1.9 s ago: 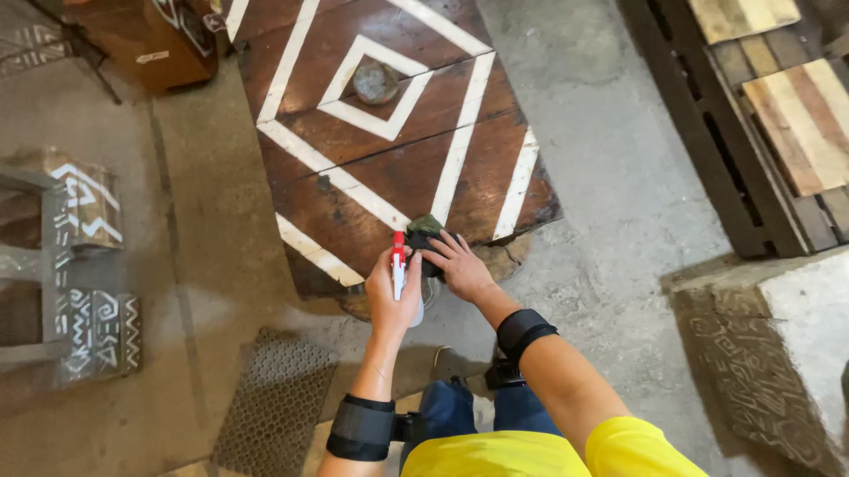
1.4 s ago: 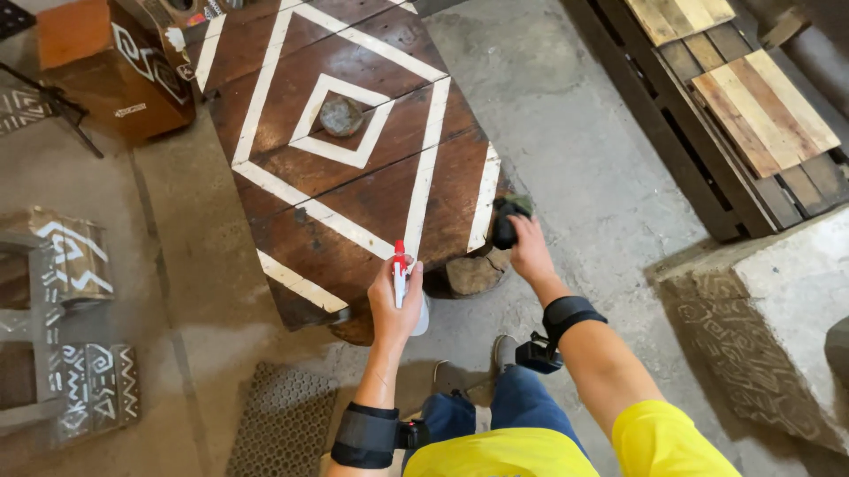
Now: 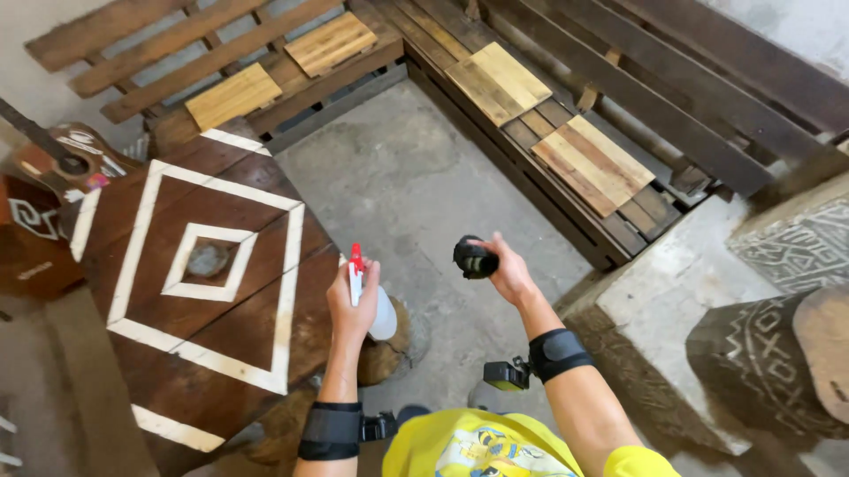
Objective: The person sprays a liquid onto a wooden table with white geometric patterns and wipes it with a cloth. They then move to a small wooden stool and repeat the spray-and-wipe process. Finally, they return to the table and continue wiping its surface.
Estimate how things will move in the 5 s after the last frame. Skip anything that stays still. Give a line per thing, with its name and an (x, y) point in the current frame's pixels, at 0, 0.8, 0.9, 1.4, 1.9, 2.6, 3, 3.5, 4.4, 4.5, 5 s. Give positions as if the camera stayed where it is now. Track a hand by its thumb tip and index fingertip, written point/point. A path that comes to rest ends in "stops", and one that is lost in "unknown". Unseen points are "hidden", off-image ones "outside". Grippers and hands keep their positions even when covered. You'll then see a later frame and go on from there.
white spray bottle with red nozzle: (361, 285) (358, 197) (356, 192) (366, 145) (342, 107) (263, 46) (256, 6) outside outside outside outside
dark green cloth: (474, 257) (447, 184) (443, 182) (442, 130) (414, 104) (347, 49) (329, 9) outside outside outside outside
left hand: (374, 266)/(366, 263) (370, 178)/(362, 179) (367, 173)/(360, 174) (375, 128)/(366, 130) (348, 90)/(340, 94) (269, 32)/(264, 35) outside outside outside outside outside
right hand: (494, 236)/(467, 243) (452, 192)/(452, 174) (448, 189)/(451, 170) (450, 134)/(443, 122) (423, 109)/(412, 99) (353, 53)/(349, 49) (334, 11)/(329, 6) outside outside outside outside

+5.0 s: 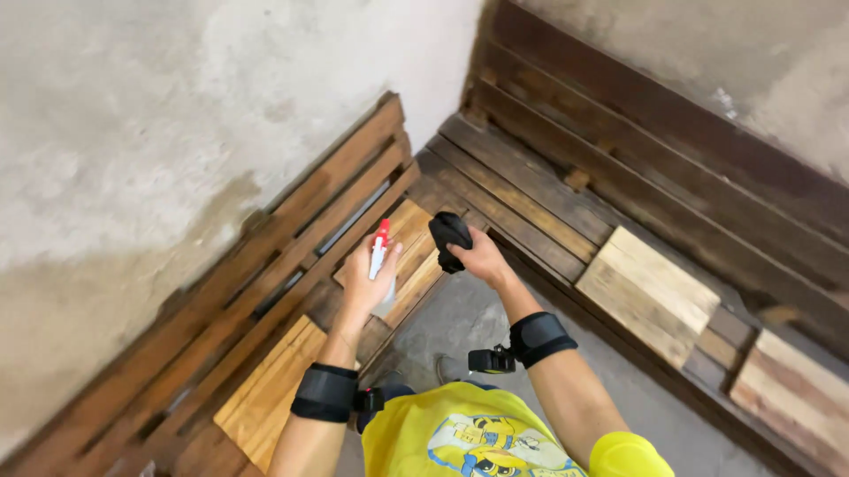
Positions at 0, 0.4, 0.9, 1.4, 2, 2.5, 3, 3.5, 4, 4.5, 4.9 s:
white spray bottle with red nozzle: (379, 258) (422, 263) (517, 382) outside outside outside outside outside outside outside outside
dark green cloth: (450, 238) (482, 276) (585, 418) outside outside outside outside outside outside outside outside
left hand: (397, 246)/(387, 238) (443, 263)/(435, 259) (529, 422)/(539, 387) outside outside outside outside outside outside outside outside
right hand: (448, 247)/(451, 233) (481, 284)/(492, 264) (595, 434)/(618, 420) outside outside outside outside outside outside outside outside

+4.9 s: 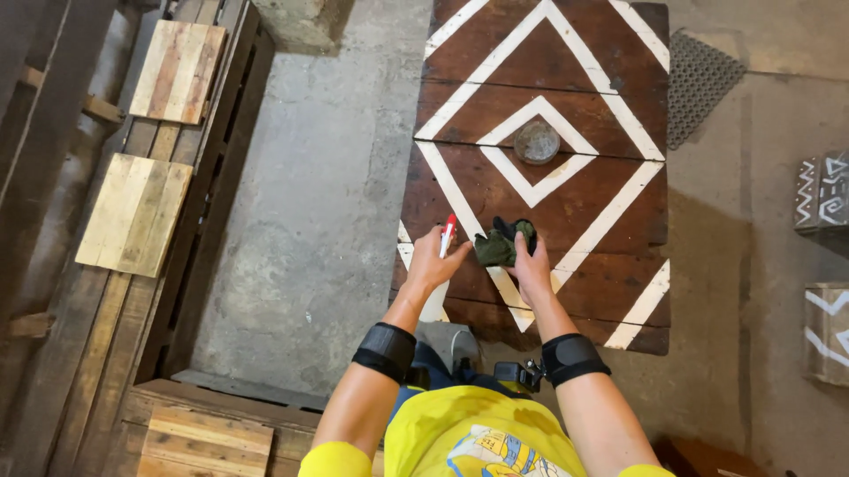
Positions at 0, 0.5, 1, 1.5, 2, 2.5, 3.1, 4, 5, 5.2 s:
white spray bottle with red nozzle: (443, 252) (422, 227) (413, 191) (395, 173) (390, 185) (387, 181) (401, 177) (402, 175) (389, 185) (404, 189)
dark green cloth: (503, 241) (485, 222) (497, 179) (498, 172) (470, 154) (428, 149) (450, 154) (489, 167) (432, 174) (451, 175)
left hand: (470, 245)/(450, 237) (445, 226)/(428, 215) (436, 181)/(423, 173) (412, 158)/(403, 152) (400, 176)/(396, 164) (397, 173)/(395, 162) (411, 169)/(409, 159) (412, 166)/(410, 157) (398, 175)/(396, 162) (415, 180)/(412, 165)
right hand: (519, 234)/(523, 228) (488, 230)/(501, 214) (492, 187)/(513, 180) (476, 180)/(502, 157) (447, 169)/(467, 138) (416, 172)/(412, 142) (442, 177)/(440, 147) (473, 185)/(487, 155) (420, 197)/(419, 172) (446, 195)/(446, 171)

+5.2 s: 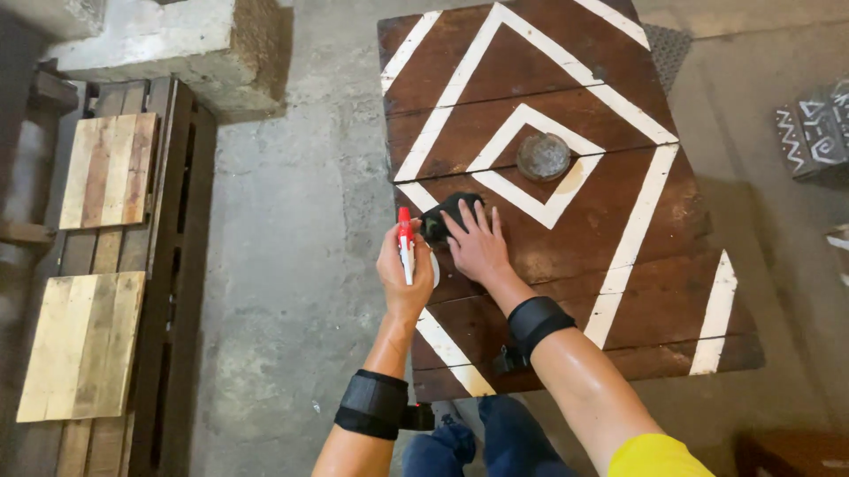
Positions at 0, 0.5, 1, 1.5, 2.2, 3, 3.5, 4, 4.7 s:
white spray bottle with red nozzle: (407, 252) (418, 258) (396, 273) (363, 295) (406, 295) (451, 322) (476, 377) (470, 395) (468, 421)
dark green cloth: (451, 216) (514, 210) (534, 218) (429, 238) (454, 249) (542, 241) (578, 253) (580, 291) (576, 316)
left hand: (418, 237)/(410, 220) (427, 242)/(423, 228) (405, 261)/(401, 245) (372, 279)/(364, 263) (415, 279)/(411, 262) (465, 307)/(461, 293) (491, 368)/(485, 349) (505, 392)/(479, 385) (503, 433)/(477, 420)
right hand: (450, 240)/(443, 213) (510, 231)/(516, 203) (502, 230)/(519, 197) (405, 261)/(404, 228) (448, 276)/(443, 245) (543, 262)/(533, 232) (579, 262)/(587, 234) (578, 298)/(586, 276) (575, 324)/(588, 299)

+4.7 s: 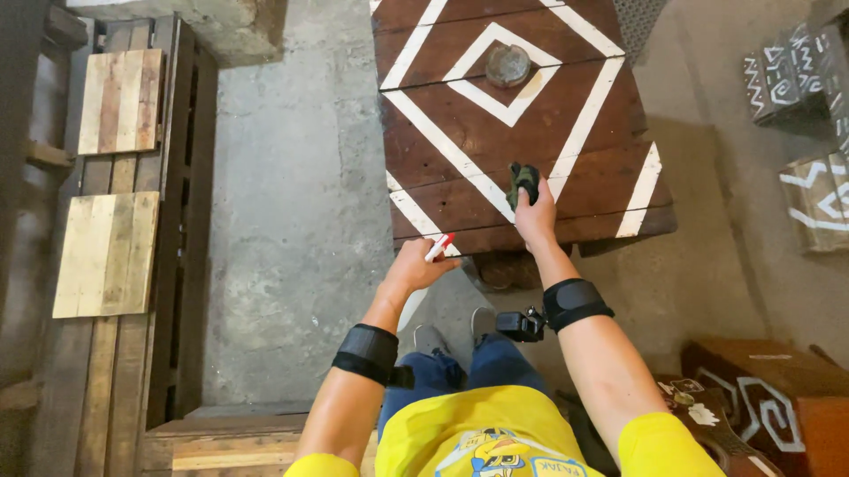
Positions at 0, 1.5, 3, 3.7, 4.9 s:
white spray bottle with red nozzle: (431, 258) (372, 201) (379, 191) (343, 206) (429, 205)
dark green cloth: (523, 184) (419, 153) (485, 158) (407, 182) (528, 172)
left hand: (458, 264)/(439, 260) (387, 187)/(377, 176) (387, 177)/(384, 169) (353, 192)/(348, 181) (441, 192)/(440, 183)
right hand: (521, 189)/(533, 170) (402, 179)/(396, 148) (474, 183)/(475, 152) (394, 210)/(382, 183) (511, 193)/(515, 163)

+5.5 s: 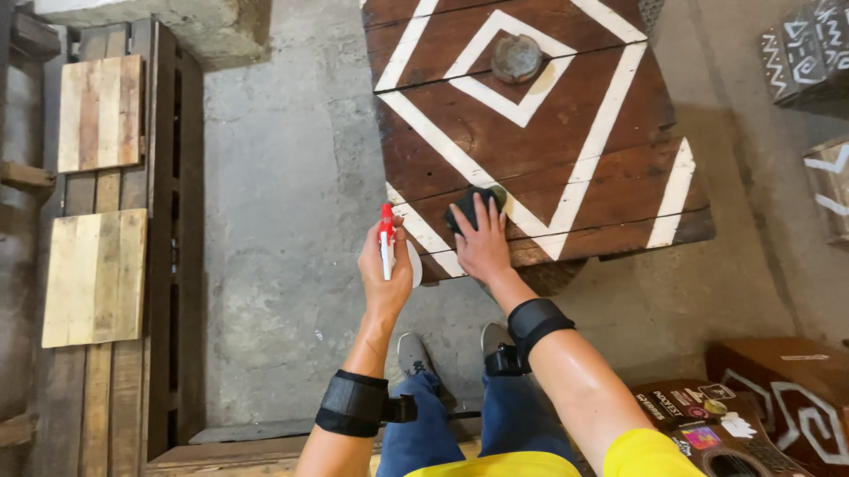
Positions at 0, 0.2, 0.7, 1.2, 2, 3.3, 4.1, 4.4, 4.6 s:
white spray bottle with red nozzle: (389, 248) (373, 248) (366, 249) (391, 240) (363, 245) (214, 336) (72, 448) (8, 449) outside
dark green cloth: (475, 208) (437, 215) (438, 233) (529, 215) (491, 244) (337, 261) (231, 255) (144, 259) (80, 265)
left hand: (399, 232)/(394, 218) (382, 234)/(376, 219) (375, 234)/(372, 221) (401, 225)/(397, 210) (375, 230)/(371, 217) (218, 315)/(209, 303) (64, 428)/(49, 419) outside outside
right hand: (457, 236)/(453, 205) (424, 247)/(414, 216) (437, 266)/(419, 238) (517, 244)/(514, 212) (471, 272)/(471, 240) (332, 246)/(344, 227) (251, 250)/(213, 236) (158, 253)/(123, 236) (88, 261)/(67, 241)

